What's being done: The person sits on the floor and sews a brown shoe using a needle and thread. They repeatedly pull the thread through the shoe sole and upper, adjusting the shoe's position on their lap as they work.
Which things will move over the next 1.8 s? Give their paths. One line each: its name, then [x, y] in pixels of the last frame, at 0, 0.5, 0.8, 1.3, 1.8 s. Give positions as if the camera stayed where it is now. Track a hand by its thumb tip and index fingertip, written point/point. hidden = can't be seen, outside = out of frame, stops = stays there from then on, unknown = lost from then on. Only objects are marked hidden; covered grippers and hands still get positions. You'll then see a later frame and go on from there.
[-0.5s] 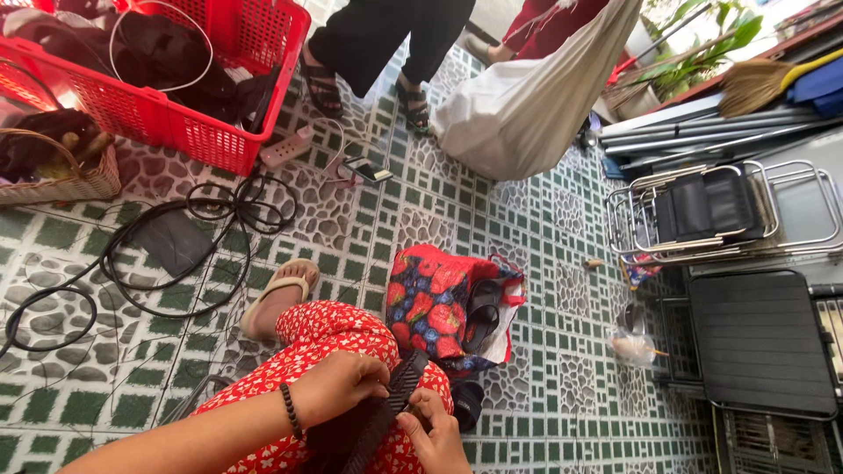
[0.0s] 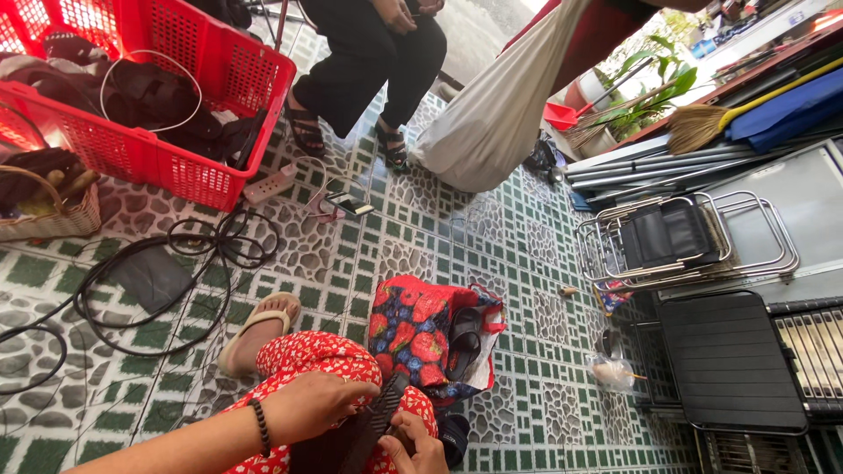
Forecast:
brown shoe with dark treaded sole: [370, 429] [370, 419] [371, 419] [366, 405] [364, 416]
left hand: [354, 415]/[373, 400] [333, 394]/[387, 374] [357, 400]/[403, 407] [342, 413]/[382, 403] [371, 444]/[390, 405]

